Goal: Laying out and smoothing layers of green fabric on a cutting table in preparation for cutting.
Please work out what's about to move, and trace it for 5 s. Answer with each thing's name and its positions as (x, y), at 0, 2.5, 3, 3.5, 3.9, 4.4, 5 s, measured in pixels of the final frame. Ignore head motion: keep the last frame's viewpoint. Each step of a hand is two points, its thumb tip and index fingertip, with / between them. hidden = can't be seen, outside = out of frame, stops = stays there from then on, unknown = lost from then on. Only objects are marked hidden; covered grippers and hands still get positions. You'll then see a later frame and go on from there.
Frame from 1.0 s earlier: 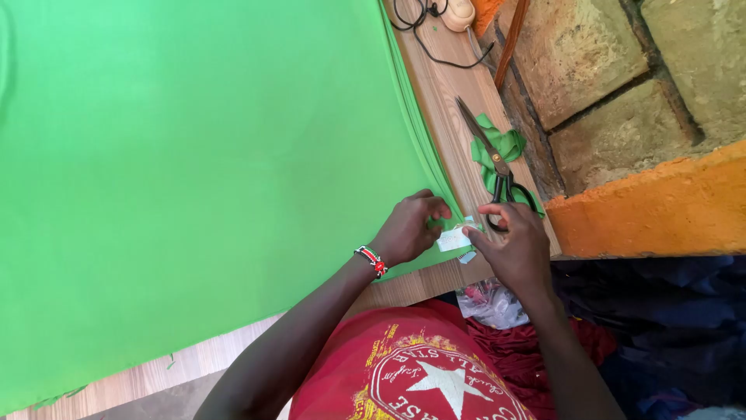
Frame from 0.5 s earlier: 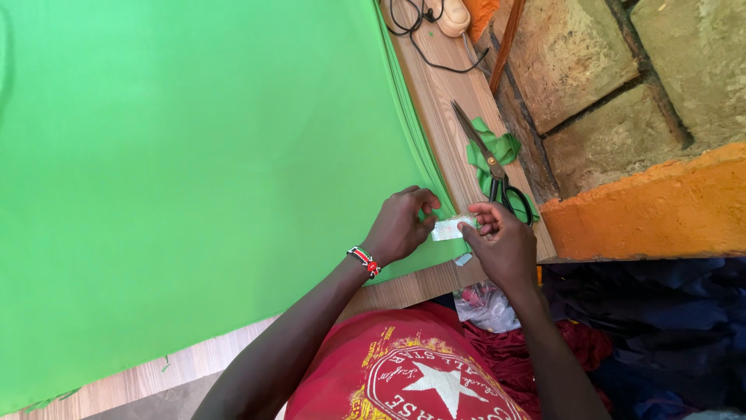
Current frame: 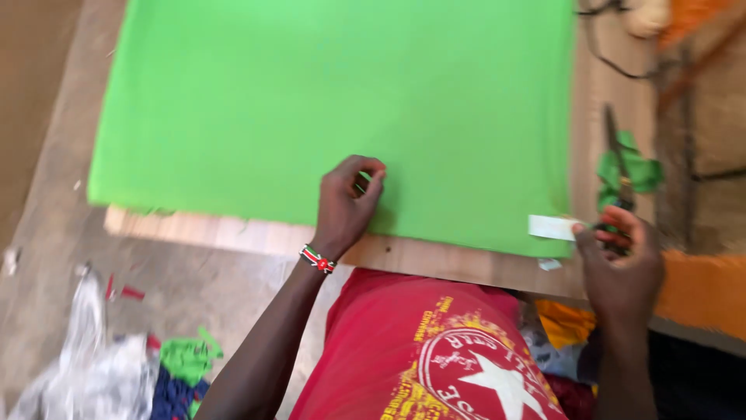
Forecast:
left hand: (380, 173)/(384, 174) outside outside outside outside outside outside

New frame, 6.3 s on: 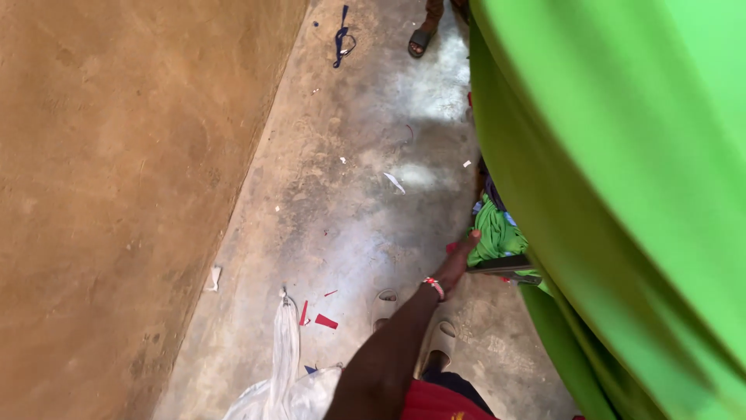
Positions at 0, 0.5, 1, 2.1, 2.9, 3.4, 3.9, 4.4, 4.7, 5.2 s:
long green fabric sheet: (618, 175) (610, 222) (578, 212) (529, 108) (534, 146) (515, 146) (488, 174) (563, 167) (536, 188) (521, 203)
left hand: (476, 225)/(477, 240) (506, 252)/(508, 261) (423, 272)/(424, 266) (531, 330)/(527, 328) (518, 265)/(503, 282) (480, 253)/(473, 245) (310, 295)/(317, 290) (520, 317)/(528, 263) (495, 274)/(506, 279) (493, 248)/(507, 253)

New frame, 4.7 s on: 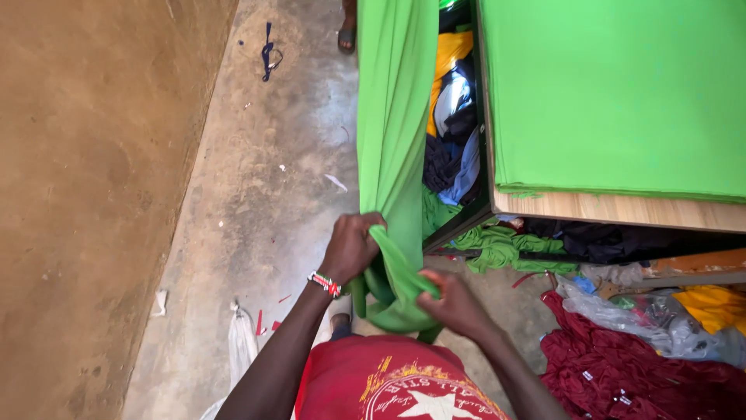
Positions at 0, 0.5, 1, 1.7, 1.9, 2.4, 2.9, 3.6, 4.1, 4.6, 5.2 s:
long green fabric sheet: (393, 146) (388, 163) (435, 183) (382, 149) (365, 140) (348, 130) (344, 139) (352, 142) (358, 140) (367, 132) (368, 109)
left hand: (376, 231)/(386, 234) (367, 207)/(380, 209) (297, 274)/(297, 278) (375, 232)/(369, 229) (382, 227)/(381, 219) (359, 220)/(357, 220) (349, 229)/(348, 232) (368, 243)/(373, 240) (371, 245)/(381, 242) (385, 225)/(387, 232) (374, 220)/(374, 225)
right hand: (425, 298)/(415, 288) (505, 291)/(494, 281) (594, 278)/(590, 275) (422, 241)/(426, 241) (383, 245)/(391, 243) (366, 240)/(373, 238) (355, 249)/(362, 241) (373, 260)/(378, 250) (372, 262)/(372, 258) (389, 214)/(381, 205) (380, 201)/(391, 207)

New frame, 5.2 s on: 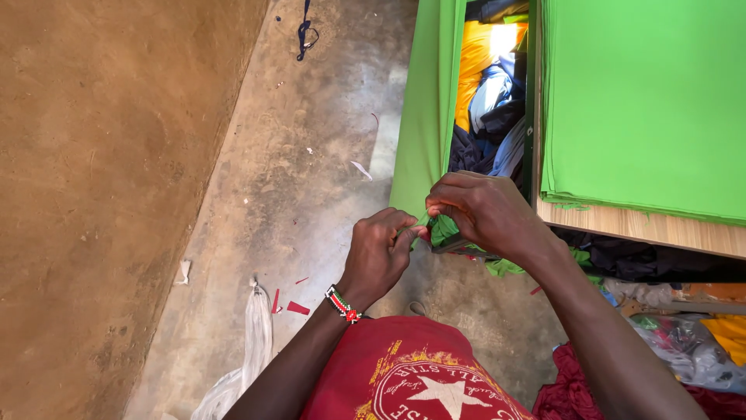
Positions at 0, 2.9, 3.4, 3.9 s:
long green fabric sheet: (428, 111) (328, 42) (636, 79) (649, 66)
right hand: (429, 208)/(439, 215) (600, 149)/(591, 174) outside outside

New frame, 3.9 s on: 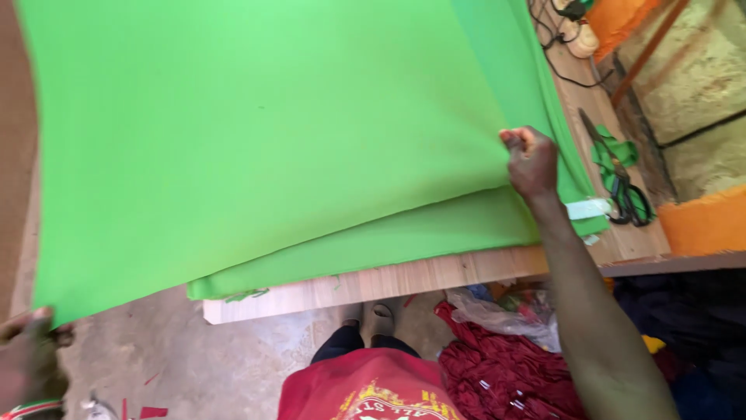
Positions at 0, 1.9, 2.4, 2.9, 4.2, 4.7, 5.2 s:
long green fabric sheet: (268, 128) (375, 126) (373, 139) (383, 155) (384, 152) (386, 155) (386, 159)
right hand: (502, 132)/(503, 143) (577, 196)/(588, 200) (584, 197)/(594, 202) (583, 202)/(593, 205) (587, 208)/(591, 207) (588, 208)/(594, 186) (585, 216)/(576, 202)

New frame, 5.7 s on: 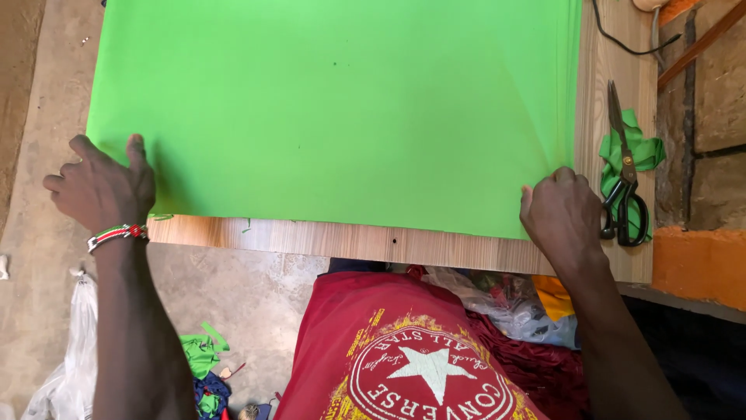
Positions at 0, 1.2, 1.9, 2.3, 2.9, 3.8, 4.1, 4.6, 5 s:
long green fabric sheet: (335, 112) (337, 96) (337, 100) (336, 98) (334, 93) (336, 99) (335, 101) (328, 116) (330, 109)
left hand: (134, 138)/(88, 157) (171, 149)/(93, 149) (171, 156)/(109, 164) (172, 158)/(107, 164) (169, 158)/(105, 168) (170, 158)/(109, 165) (172, 155)/(101, 153) (160, 145)/(140, 104) (204, 109)/(158, 92)
right hand: (526, 190)/(550, 196) (503, 190)/(529, 179) (499, 192)/(524, 179) (498, 192)/(524, 176) (503, 189)/(528, 169) (503, 189)/(527, 167) (503, 187)/(527, 166) (501, 184)/(525, 168) (505, 184)/(528, 178)

